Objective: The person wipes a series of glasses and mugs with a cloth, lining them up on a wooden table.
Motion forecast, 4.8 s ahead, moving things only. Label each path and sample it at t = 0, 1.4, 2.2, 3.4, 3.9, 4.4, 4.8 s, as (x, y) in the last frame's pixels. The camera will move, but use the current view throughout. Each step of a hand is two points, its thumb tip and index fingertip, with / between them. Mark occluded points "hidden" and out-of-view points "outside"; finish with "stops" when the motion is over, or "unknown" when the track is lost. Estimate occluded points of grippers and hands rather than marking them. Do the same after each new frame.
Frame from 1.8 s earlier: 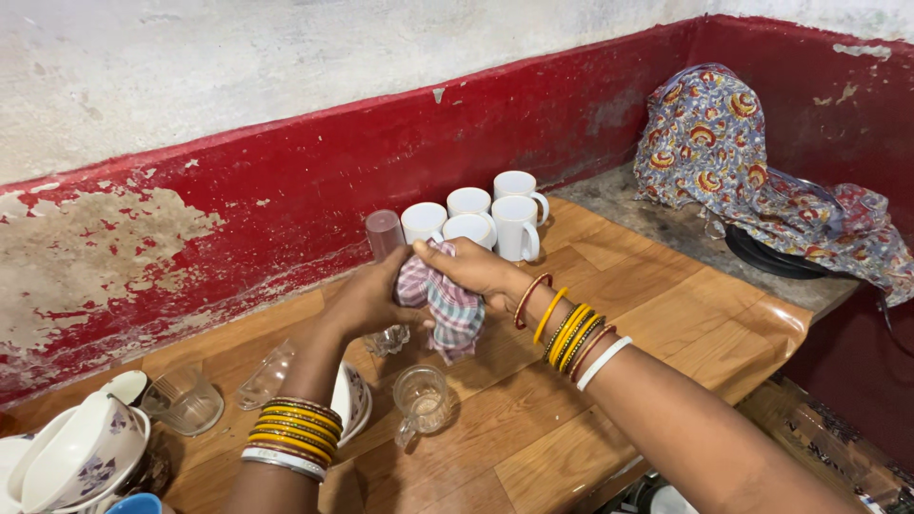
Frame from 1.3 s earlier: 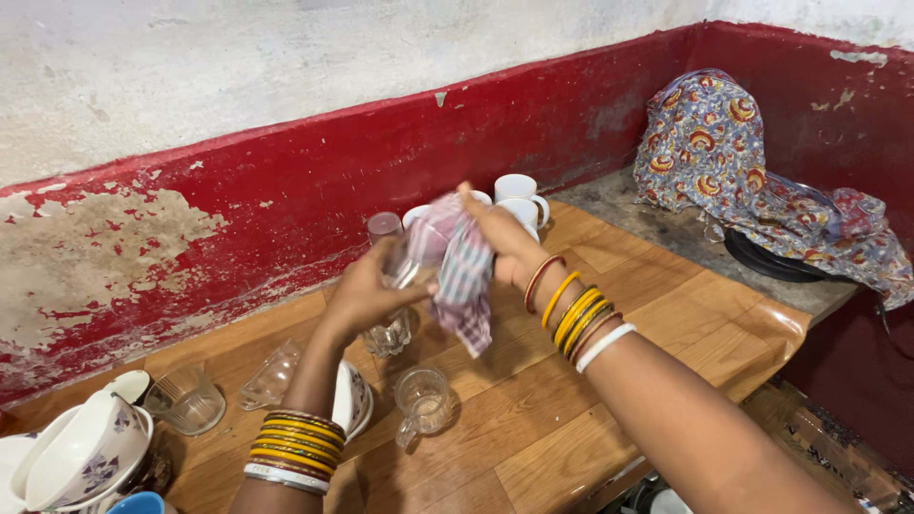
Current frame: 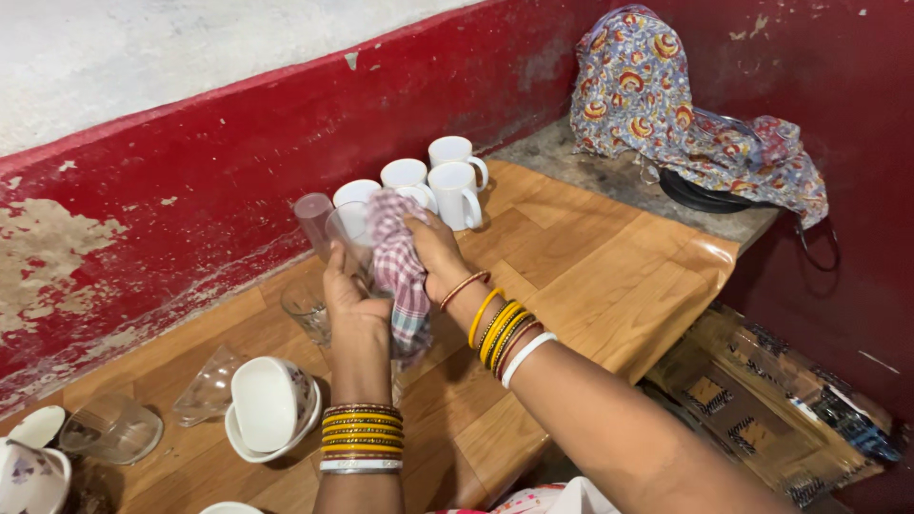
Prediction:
checked cloth: (400, 271) (400, 288) (382, 297) (368, 284) (368, 261) (380, 267) (376, 263)
tall plain drinking glass: (354, 243) (356, 241) (293, 253) (336, 279) (359, 271) (356, 282) (326, 281)
left hand: (337, 234)/(362, 229) (333, 239)/(368, 232) (278, 239)/(305, 226) (361, 281)/(326, 245) (397, 276)/(348, 240) (383, 269)/(359, 247) (314, 247)/(345, 249)
right hand: (407, 218)/(395, 207) (384, 231)/(371, 221) (360, 242)/(361, 220) (323, 234)/(317, 231) (310, 210)/(342, 206) (313, 198)/(345, 208) (356, 154)/(349, 159)

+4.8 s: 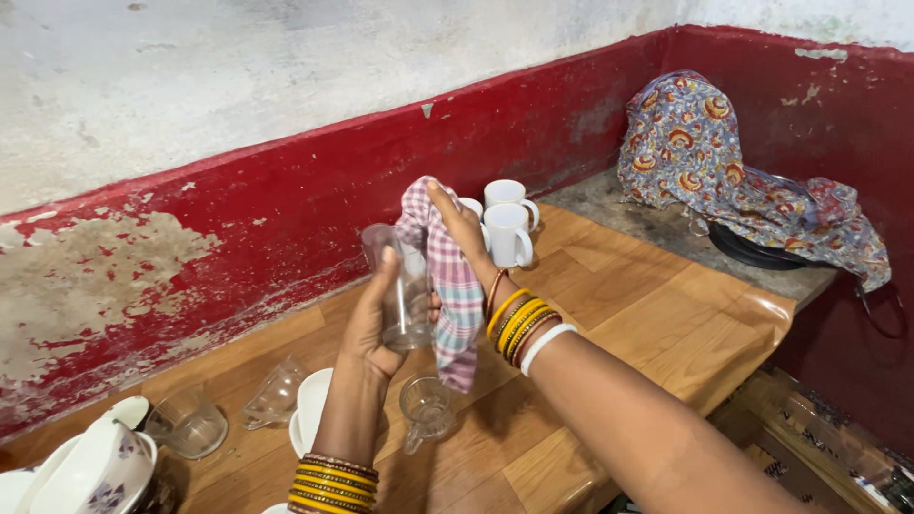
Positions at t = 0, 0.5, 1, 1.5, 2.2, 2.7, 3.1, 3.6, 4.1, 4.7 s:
checked cloth: (448, 278) (350, 316) (314, 315) (385, 329) (408, 314) (409, 324) (448, 346) stops
tall plain drinking glass: (400, 293) (330, 302) (303, 302) (340, 286) (364, 284) (337, 276) (331, 268) (327, 243) (336, 245) (343, 253)
left hand: (396, 260)/(415, 266) (299, 275)/(340, 270) (273, 296)/(317, 283) (311, 266)/(342, 261) (329, 264)/(362, 257) (309, 255)/(334, 256) (298, 255)/(325, 252) (304, 251)/(322, 239) (319, 239)/(346, 250) (332, 251)/(353, 252)
right hand: (433, 182)/(424, 186) (356, 320)/(326, 294) (327, 339)/(309, 308) (372, 301)/(354, 273) (372, 249)/(357, 223) (389, 264)/(381, 240) (419, 295)/(428, 276) (332, 266)/(319, 230) (348, 263)/(335, 230) (348, 256)/(330, 235)

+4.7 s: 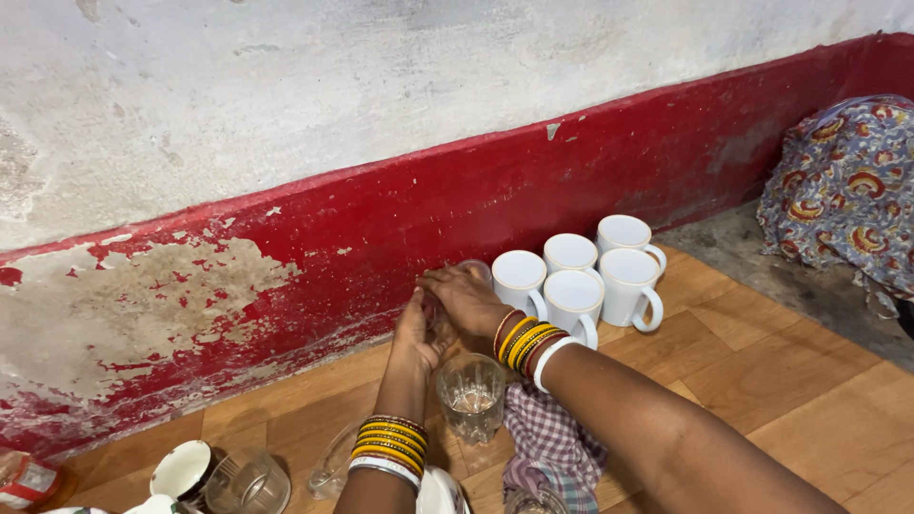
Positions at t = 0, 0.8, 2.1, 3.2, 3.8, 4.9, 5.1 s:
checked cloth: (553, 445) (553, 445) (528, 385) (561, 431) (546, 420) (561, 426) (560, 410)
ribbed cut-glass tumbler: (471, 397) (474, 407) (490, 397) (425, 349) (489, 362) (497, 347) (471, 313)
left hand: (416, 291)/(438, 293) (494, 410)/(480, 378) (461, 304)/(470, 356) (361, 354)/(409, 343) (535, 408)/(466, 321) (524, 415)/(503, 308) (506, 379)/(470, 295)
right hand: (436, 304)/(417, 275) (474, 371)/(475, 356) (507, 326)/(508, 307) (547, 373)/(539, 334) (538, 345)/(528, 317) (534, 308)/(526, 278) (549, 324)/(530, 331)

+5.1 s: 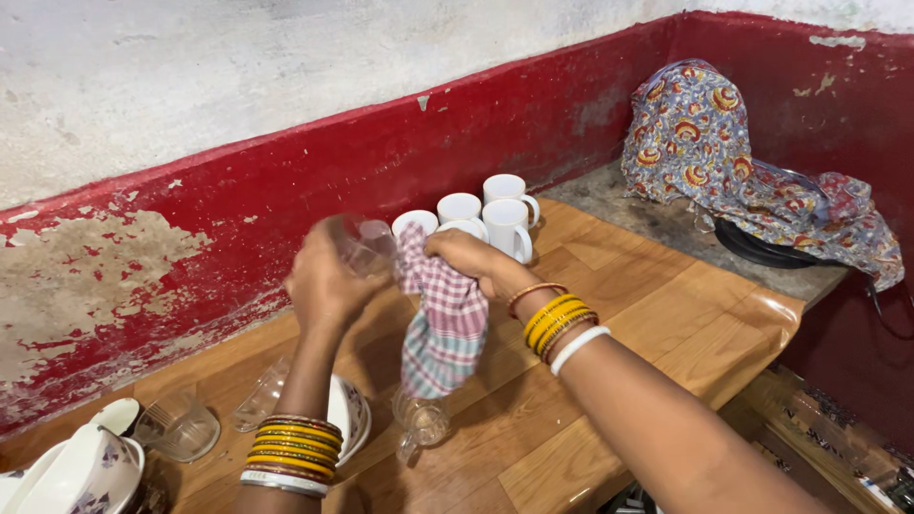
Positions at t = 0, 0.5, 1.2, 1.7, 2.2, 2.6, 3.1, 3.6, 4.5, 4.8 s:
checked cloth: (441, 314) (428, 296) (374, 252) (420, 268) (432, 285) (451, 289) (444, 292) (438, 285) (440, 317) (438, 243)
ribbed cut-glass tumbler: (363, 248) (373, 272) (365, 275) (369, 274) (372, 275) (400, 279) (404, 285) (401, 286) (407, 268) (401, 281)
left hand: (392, 291)/(354, 228) (369, 228)/(370, 234) (346, 248)/(375, 240) (314, 269)/(357, 252) (362, 254)/(345, 259) (382, 244)/(393, 243) (407, 267)/(406, 253) (404, 265)/(403, 247) (370, 256)/(395, 248) (380, 263)/(407, 263)
right hand: (430, 253)/(419, 263) (399, 226)/(401, 205) (381, 260)/(387, 230) (416, 237)/(426, 215) (412, 222)/(420, 201) (393, 203)/(389, 207) (382, 215)/(419, 237) (378, 209)/(404, 222) (433, 247)/(416, 249) (404, 257)/(406, 230)

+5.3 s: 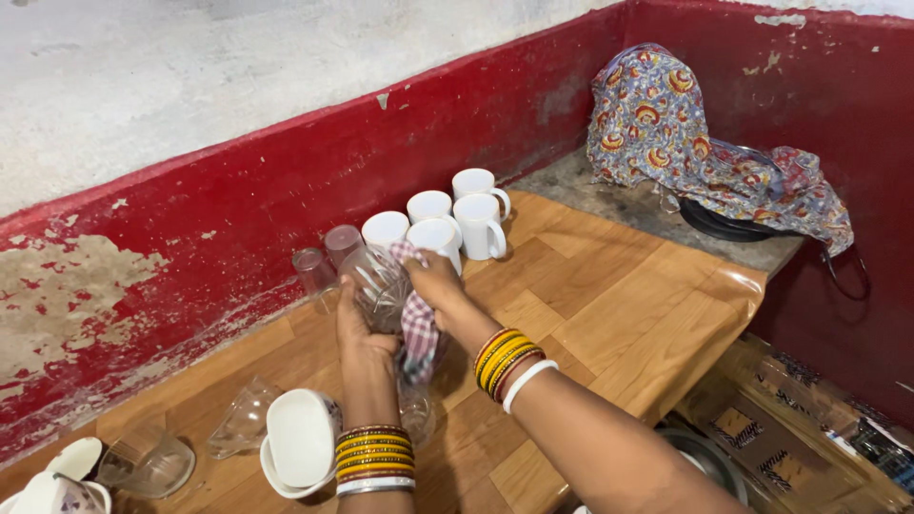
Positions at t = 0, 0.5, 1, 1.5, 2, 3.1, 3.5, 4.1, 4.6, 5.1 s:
checked cloth: (418, 321) (409, 312) (443, 359) stops
ribbed cut-glass tumbler: (377, 287) (361, 298) (356, 305) (370, 273) (373, 276) (370, 283) (372, 294) stops
short clear glass tumbler: (147, 463) (147, 463) (147, 463) (147, 463) (147, 463) (147, 463) (147, 463) (162, 460) (175, 456) (197, 346)
left hand: (339, 272)/(370, 263) (325, 285)/(361, 281) (311, 316)/(345, 288) (346, 278)/(374, 263) (341, 284)/(375, 274) (328, 286)/(352, 283) (247, 330)/(280, 320) (114, 456)/(152, 439) (125, 445)/(156, 428) (249, 345)/(149, 320)
right hand: (404, 255)/(395, 254) (382, 259)/(382, 251) (384, 315)/(364, 269) (371, 301)/(368, 240) (376, 303)/(380, 251) (370, 294)/(379, 282) (298, 336)/(300, 328) (176, 469)/(165, 441) (179, 465)/(172, 448) (208, 334)/(224, 326)

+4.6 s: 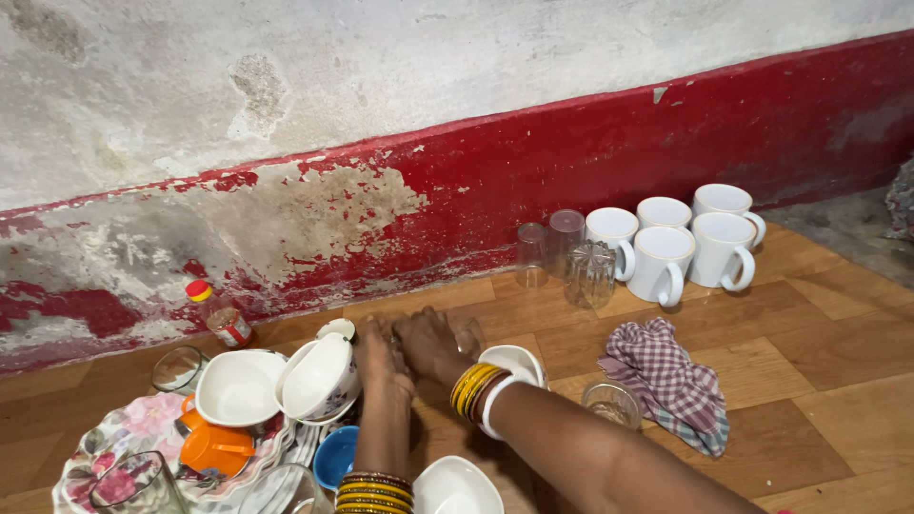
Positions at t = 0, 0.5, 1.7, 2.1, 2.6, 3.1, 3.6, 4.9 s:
checked cloth: (667, 380) (667, 380) (639, 343) (622, 332) (642, 311) (644, 297) (638, 259) (600, 297)
short clear glass tumbler: (400, 343) (445, 264) (576, 274) (589, 273) (559, 266) (578, 242) (571, 258) (566, 246)
left hand: (372, 320)/(389, 317) (481, 278)/(420, 233) (575, 249)/(577, 245) (577, 255)/(584, 248) (530, 253)/(555, 251) (550, 239)/(559, 245) (592, 298)/(571, 240) (567, 209)/(569, 224)
right hand: (401, 350)/(398, 336) (454, 258)/(463, 256) (580, 255)/(583, 229) (625, 256)/(613, 251) (617, 240)/(619, 225) (607, 239)/(612, 219) (607, 220)/(643, 204) (579, 282)/(573, 239)

